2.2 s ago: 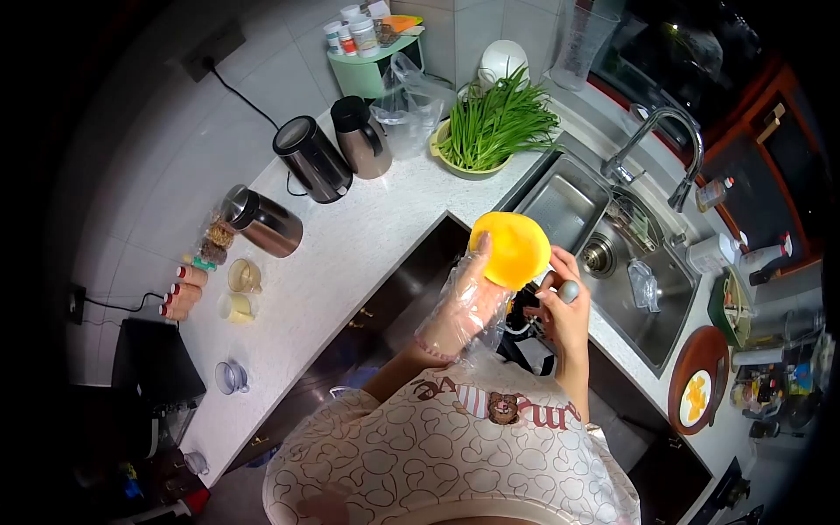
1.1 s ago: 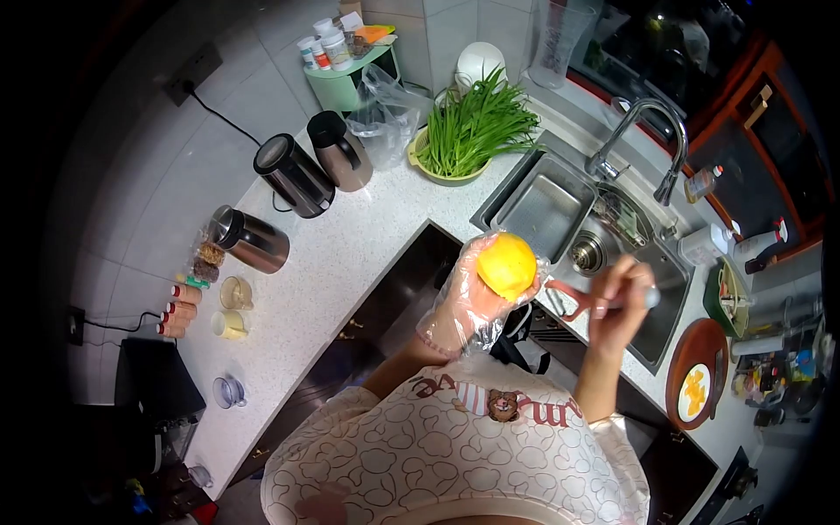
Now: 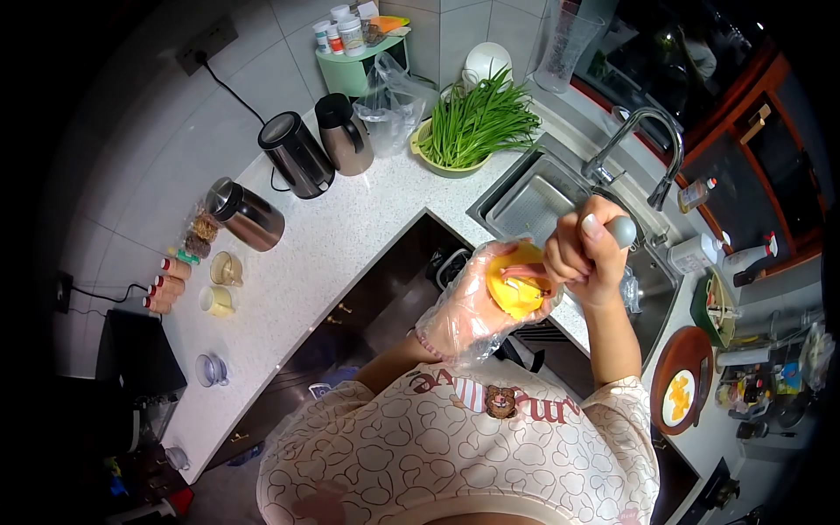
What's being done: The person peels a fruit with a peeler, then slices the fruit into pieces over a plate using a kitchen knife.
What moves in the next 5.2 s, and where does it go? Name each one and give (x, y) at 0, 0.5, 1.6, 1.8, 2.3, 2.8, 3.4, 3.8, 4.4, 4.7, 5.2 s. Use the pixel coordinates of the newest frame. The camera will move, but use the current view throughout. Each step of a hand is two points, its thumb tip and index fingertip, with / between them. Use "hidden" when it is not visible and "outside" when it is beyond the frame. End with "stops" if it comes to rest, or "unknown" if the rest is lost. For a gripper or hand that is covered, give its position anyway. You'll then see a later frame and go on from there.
yellow mango: (517, 278) (521, 279) (511, 277) (510, 278) (508, 279) (509, 275) (514, 272) (514, 277) (507, 256) (500, 260) (462, 259)
pink peeler with grey handle: (567, 260) (574, 261) (566, 244) (564, 238) (564, 227) (567, 219) (578, 208) (580, 207) (571, 244) (543, 280) (578, 285)
strip of mango peel: hidden hidden hidden hidden hidden hidden hidden hidden (523, 240) (514, 252) (552, 256)
left hand: (514, 237)/(536, 247) (509, 236)/(533, 238) (497, 237)/(532, 232) (495, 240)/(530, 234) (490, 243)/(535, 241) (494, 251)/(533, 246) (494, 252)/(535, 254) (496, 251)/(535, 254) (485, 233)/(526, 211) (483, 238)/(514, 216) (432, 232)/(477, 215)
right hand: (586, 218)/(594, 251) (592, 215)/(599, 248) (592, 190)/(597, 220) (591, 179)/(596, 209) (590, 164)/(594, 197) (590, 152)/(595, 187) (600, 142)/(608, 180) (601, 142)/(609, 177) (543, 256)/(550, 227) (513, 285)/(523, 247) (553, 276)/(562, 258)

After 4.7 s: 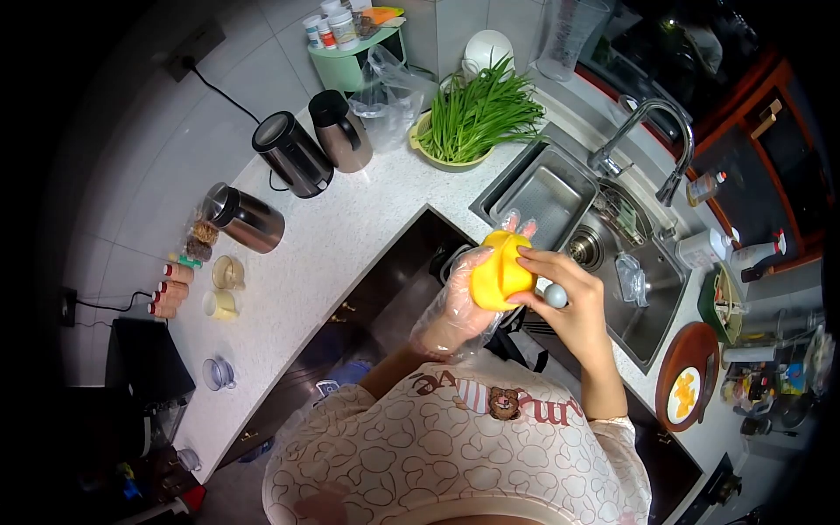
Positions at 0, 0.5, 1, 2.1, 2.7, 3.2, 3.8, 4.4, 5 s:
yellow mango: (501, 272) (462, 271) (433, 278) (487, 304) (487, 313) (481, 313) (482, 310) (493, 301) (495, 291)
pink peeler with grey handle: (546, 297) (583, 297) (533, 294) (542, 341) (550, 347) (543, 333) (553, 294) (570, 260) (571, 226)
strip of mango peel: (516, 266) (556, 267) (488, 307) hidden hidden hidden hidden hidden hidden
left hand: (483, 251)/(516, 223) (429, 244)/(478, 223) (397, 256)/(449, 230) (455, 272)/(517, 250) (456, 288)/(525, 253) (449, 295)/(520, 254) (459, 295)/(531, 252) (471, 290)/(550, 258) (466, 271)/(523, 250)
right hand: (515, 301)/(525, 261) (557, 288)/(567, 268) (519, 290)/(529, 283) (589, 321)/(584, 327) (612, 323)/(604, 332) (599, 294)/(597, 312) (604, 240)/(609, 264) (614, 197)/(617, 229) (602, 161)/(611, 198)

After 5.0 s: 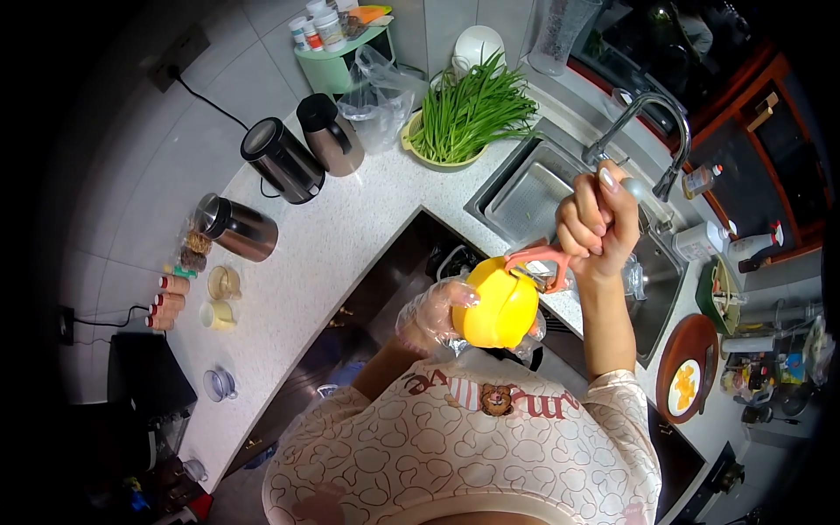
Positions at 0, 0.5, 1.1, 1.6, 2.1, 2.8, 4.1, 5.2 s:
yellow mango: (495, 303) (496, 285) (488, 275) (466, 285) (455, 290) (507, 308) (505, 331) (531, 281)
pink peeler with grey handle: (572, 239) (571, 203) (542, 278) (580, 306) (522, 293) (578, 361) (586, 346) (628, 297)
strip of mango peel: hidden hidden (501, 270) (559, 282) (501, 295) hidden hidden hidden
left hand: (465, 286)/(522, 259) (459, 261)/(507, 245) (461, 255)/(510, 237) (442, 261)/(503, 236) (423, 260)/(488, 237) (479, 273)/(522, 264) (501, 286)/(551, 287) (525, 232)/(552, 246)
right hand: (605, 172)/(613, 209) (603, 147)/(605, 181) (508, 293)/(513, 247) (555, 296)/(564, 271) (509, 296)/(522, 279) (620, 346)/(612, 356) (639, 301)/(638, 323) (681, 266)/(665, 291)

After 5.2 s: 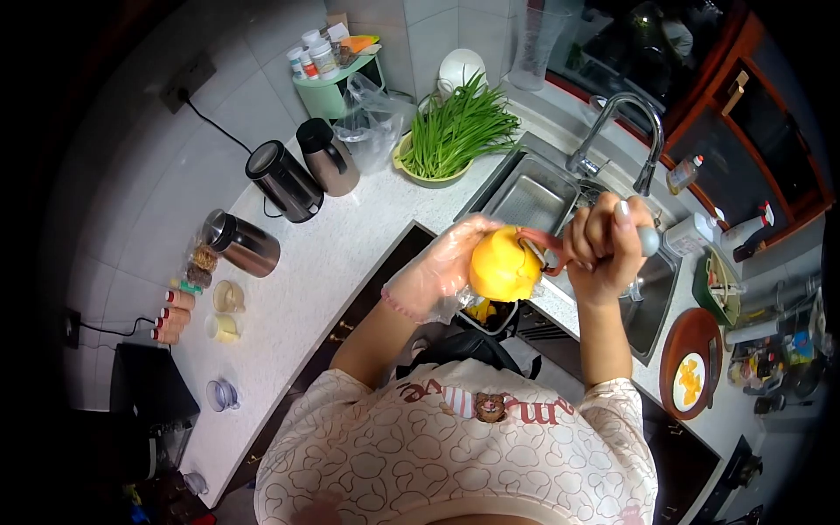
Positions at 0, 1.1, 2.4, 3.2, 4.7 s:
yellow mango: (505, 265) (507, 265) (490, 288) (486, 302) hidden
pink peeler with grey handle: (577, 247) (579, 273) (552, 269) (553, 270) (545, 232)
left hand: (495, 219)/(523, 232) (499, 253)/(510, 224) (480, 294)/(516, 246) (470, 309)/(532, 260) unknown
right hand: (620, 208)/(616, 239) (615, 255)/(607, 275) (598, 220)/(603, 249) (594, 205)/(604, 245) (574, 150)/(583, 184)

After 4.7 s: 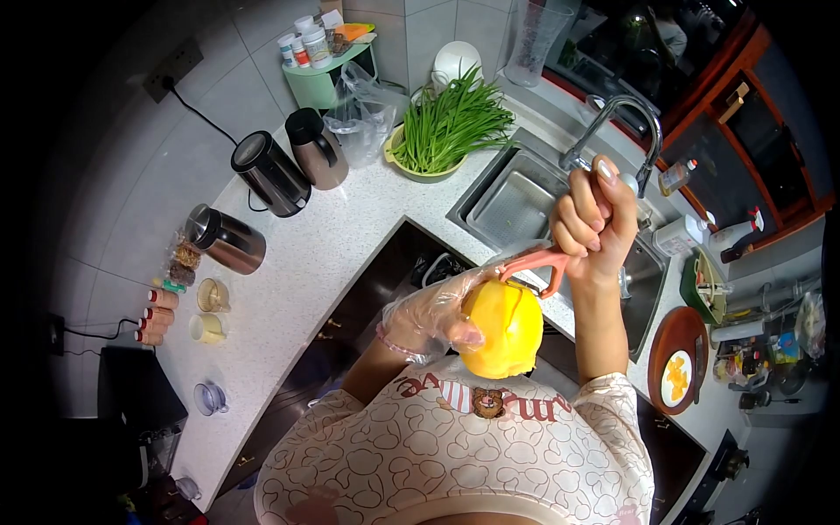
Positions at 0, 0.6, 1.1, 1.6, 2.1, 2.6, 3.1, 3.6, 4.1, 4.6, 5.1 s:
yellow mango: hidden hidden hidden (466, 292) (466, 316) (431, 293) (435, 291) (471, 319) (478, 343) (487, 347) (486, 331)
pink peeler with grey handle: (570, 245) (541, 210) (542, 189) (515, 241) (522, 254) (517, 239) (532, 257) (512, 286) (517, 305) (534, 285) (527, 246)
right hand: (605, 164)/(610, 199) (559, 143)/(569, 176) (560, 126)/(570, 153) (501, 256)/(482, 240) (507, 274)/(512, 260) (499, 247)/(505, 242) (522, 236)/(525, 247) (536, 236)/(541, 269) (531, 239)/(544, 272) (555, 210)/(560, 248) (538, 171)/(545, 207)

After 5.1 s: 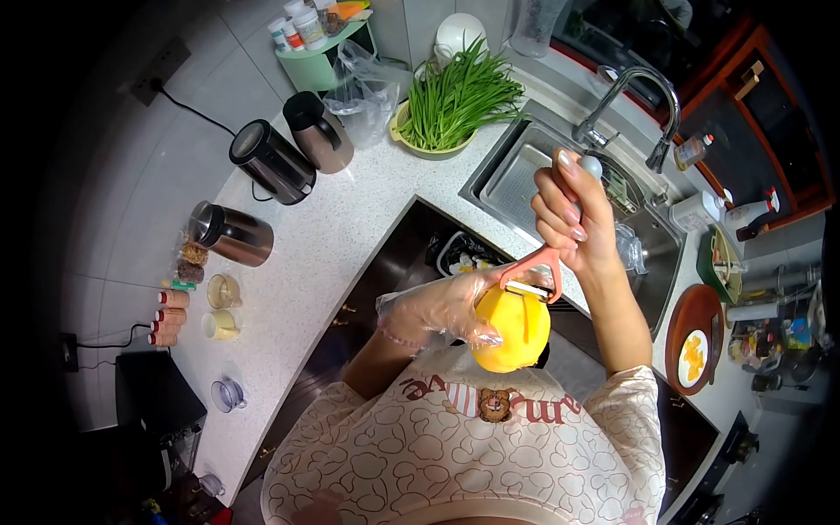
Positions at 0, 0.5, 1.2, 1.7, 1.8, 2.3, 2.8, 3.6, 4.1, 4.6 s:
yellow mango: (511, 327) (496, 298) (479, 274) (486, 289) (476, 289) (458, 291) (504, 307) (504, 317) (491, 291) (489, 283)
pink peeler with grey handle: (555, 236) (548, 189) (537, 238) (573, 242) (576, 243) (572, 261) (578, 311) (587, 262) (603, 237) (559, 298)
left hand: (501, 347)/(548, 288) (486, 307)/(528, 255) (468, 276)/(513, 233) (471, 288)/(516, 248) (455, 293)/(510, 241) (424, 289)/(491, 230) (485, 299)/(542, 255) (505, 303)/(558, 267) (471, 291)/(522, 235) (465, 286)/(515, 233)
right hand: (567, 153)/(575, 193) (563, 125)/(565, 153) (507, 257)/(502, 238) (543, 244)/(542, 234) (549, 241)/(551, 234) (583, 242)/(583, 254) (642, 270)/(624, 298) (630, 172)/(624, 228) (567, 251)/(573, 229) (527, 297)/(525, 270)

